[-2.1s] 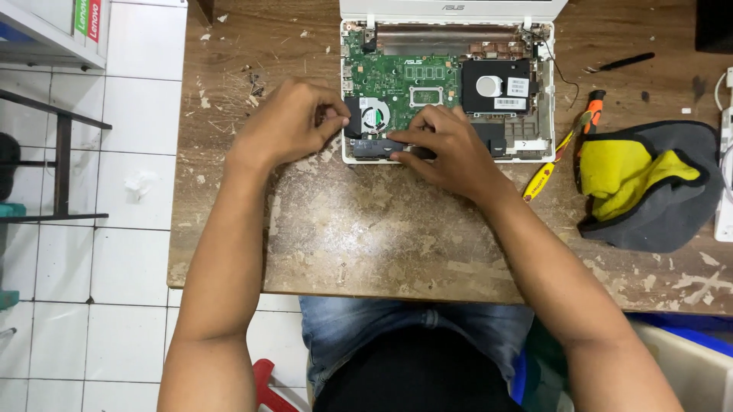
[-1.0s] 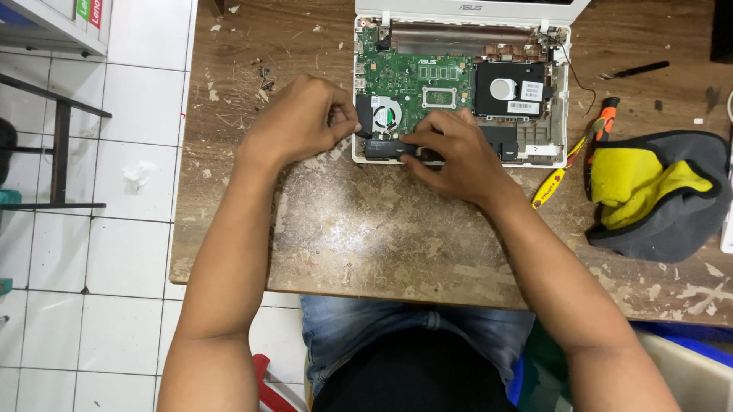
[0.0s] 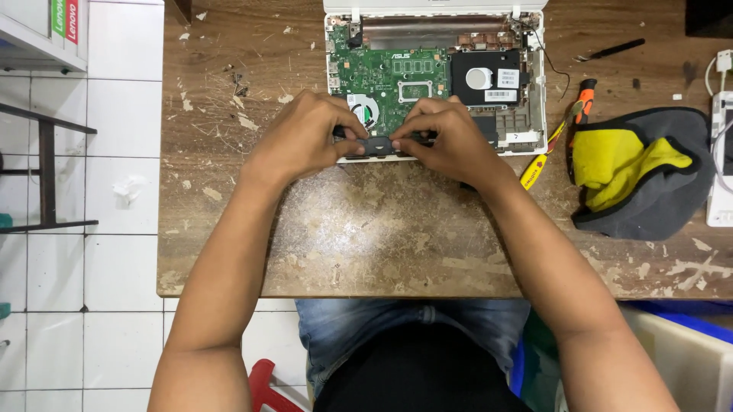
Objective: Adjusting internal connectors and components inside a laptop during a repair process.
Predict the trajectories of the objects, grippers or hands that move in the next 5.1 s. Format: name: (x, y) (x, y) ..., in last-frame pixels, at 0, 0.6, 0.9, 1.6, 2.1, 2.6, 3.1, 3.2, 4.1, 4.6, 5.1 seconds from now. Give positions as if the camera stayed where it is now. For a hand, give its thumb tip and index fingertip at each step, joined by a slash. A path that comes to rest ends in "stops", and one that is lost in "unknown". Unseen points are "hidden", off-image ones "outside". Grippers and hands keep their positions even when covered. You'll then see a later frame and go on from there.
left hand: (354, 153)/(361, 145) (350, 150)/(353, 140) (341, 149)/(340, 134) (353, 155)/(358, 130) (356, 153)/(350, 129) (352, 142)/(352, 133) (363, 140)/(365, 138) (362, 140)/(365, 138) (364, 142)/(367, 137) (370, 149)/(370, 139) (363, 146)/(374, 139)
right hand: (397, 144)/(392, 142) (395, 146)/(396, 142) (394, 145)/(395, 139) (394, 149)/(392, 141) (396, 147)/(385, 134) (397, 145)/(390, 135) (384, 141)/(377, 138) (385, 141)/(377, 138) (387, 147)/(382, 141) stops

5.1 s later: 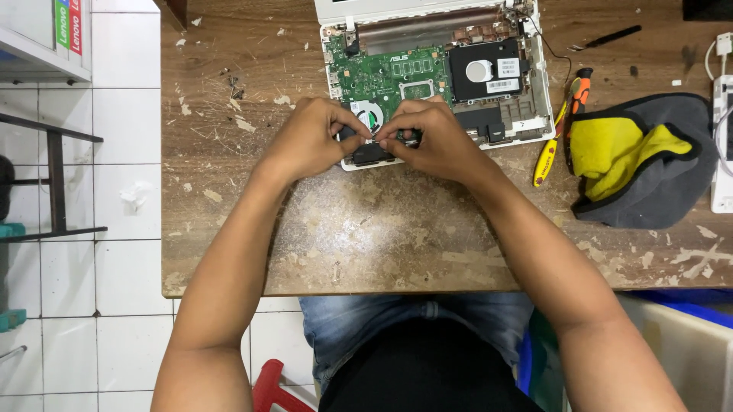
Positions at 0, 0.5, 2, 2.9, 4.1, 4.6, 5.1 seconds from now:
left hand: (357, 143)/(368, 136) (355, 143)/(365, 141) (360, 150)/(375, 139) (357, 151)/(371, 147) (351, 161)/(353, 157) (351, 128)/(354, 123) (342, 146)/(342, 139)
right hand: (384, 143)/(379, 141) (384, 143)/(379, 140) (384, 145)/(379, 143) (383, 145)/(385, 139) (396, 153)/(392, 147) (402, 148)/(398, 134) (397, 153)/(395, 139)

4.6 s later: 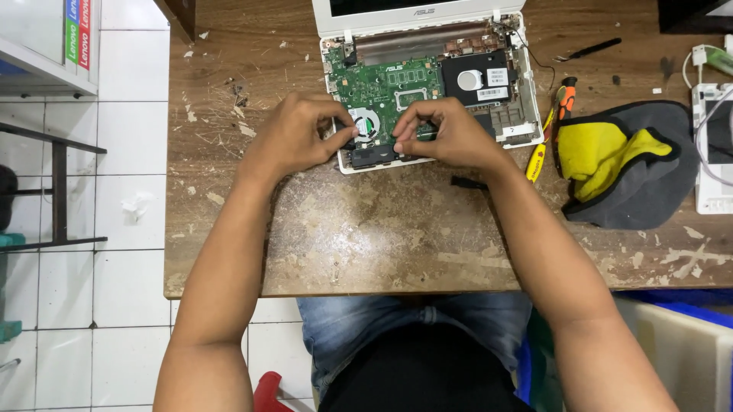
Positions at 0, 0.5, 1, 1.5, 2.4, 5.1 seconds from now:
left hand: (350, 133)/(353, 128) (341, 150)/(341, 144) (348, 158)/(339, 155) (354, 125)/(337, 140) (356, 111)/(338, 133) (362, 166)/(368, 149)
right hand: (398, 152)/(394, 138) (394, 157)/(392, 143) (391, 159)/(392, 154) (391, 159)/(395, 154) (391, 161)/(395, 156) (565, 168)/(603, 195)

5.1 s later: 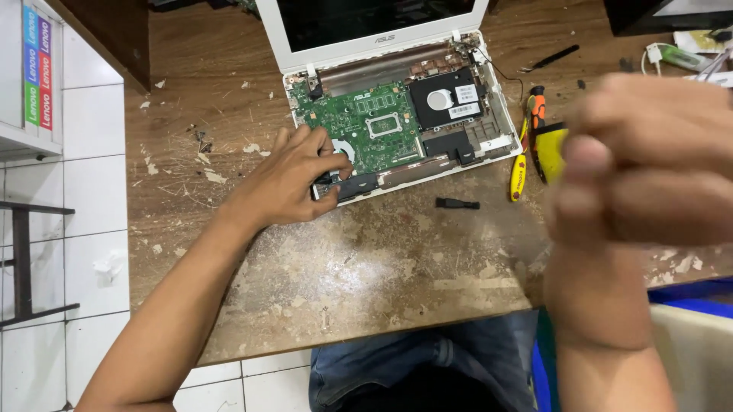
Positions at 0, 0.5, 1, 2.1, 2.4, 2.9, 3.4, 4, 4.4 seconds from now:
small black brush: (457, 204) (457, 204) (445, 208) (403, 151) (405, 152) (408, 178) (400, 172) (413, 152) (424, 143)
left hand: (341, 198)/(345, 179) (337, 191)/(337, 182) (336, 169)/(333, 169) (354, 188)/(356, 151) (354, 189)/(355, 144) (355, 201)/(359, 152) (359, 214)/(348, 120) (360, 214)/(353, 129) (365, 207)/(365, 162)
right hand: (561, 179)/(606, 204) (456, 162)/(479, 159) (462, 214)/(457, 208) (388, 159)/(399, 160) (399, 167)/(405, 161) (409, 189)/(407, 184) (383, 179)/(390, 177) (402, 161)/(403, 158) (409, 157)/(412, 153)

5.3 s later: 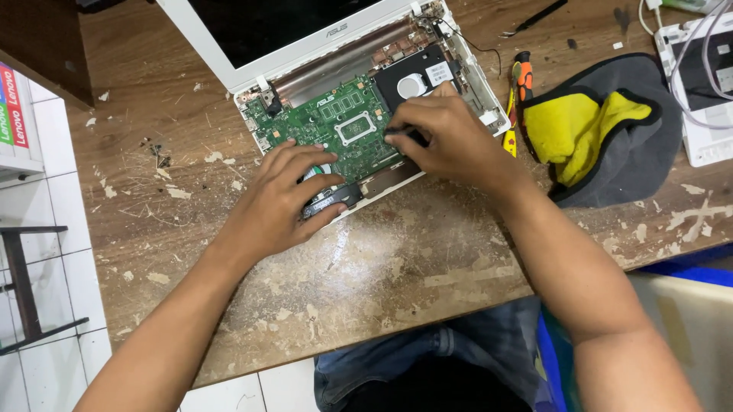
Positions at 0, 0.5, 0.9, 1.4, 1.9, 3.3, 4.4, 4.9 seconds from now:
small black brush: (407, 133) (404, 136) (395, 139) (398, 143) (386, 146) (359, 168) (372, 160) (452, 107)
left hand: (345, 209)/(343, 186) (344, 209)/(344, 186) (344, 208)/(344, 185) (344, 208)/(342, 185) (344, 208)/(342, 184) (340, 209)/(339, 156) (340, 209)/(338, 165) (349, 214)/(346, 180)
right hand: (393, 148)/(392, 142) (388, 148)/(389, 142) (378, 152)/(379, 144) (385, 157)/(381, 149) (378, 158)/(375, 153) (343, 174)/(339, 174) (361, 173)/(360, 170) (452, 121)/(457, 113)

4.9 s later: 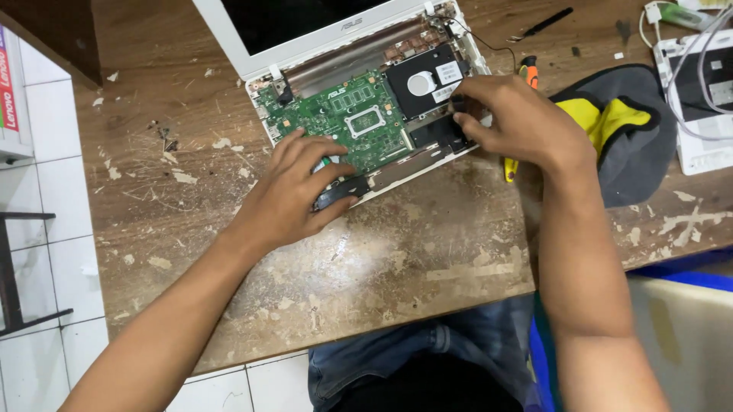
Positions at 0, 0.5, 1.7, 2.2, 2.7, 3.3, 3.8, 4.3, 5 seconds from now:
open white ASUS laptop: (364, 96) (356, 90) (394, 114) (390, 116) (389, 116) (391, 129) stops
small black brush: (460, 105) (464, 112) (442, 199) (415, 146) (411, 122) (405, 138) (411, 135) (418, 121) (410, 128)
left hand: (356, 206)/(355, 172) (367, 210)/(381, 185) (357, 224)/(347, 224) (374, 230)/(373, 169) (370, 231)/(367, 171) (373, 245)/(376, 193) (368, 220)/(367, 195) (366, 217)/(367, 191) (329, 162)/(312, 104)
right hand: (460, 119)/(466, 112) (464, 123)/(485, 122) (451, 209)/(443, 208) (396, 154)/(394, 148) (395, 128)/(390, 121) (385, 145)/(379, 141) (395, 133)/(389, 127) (402, 125)/(397, 119) (396, 134)/(388, 130)

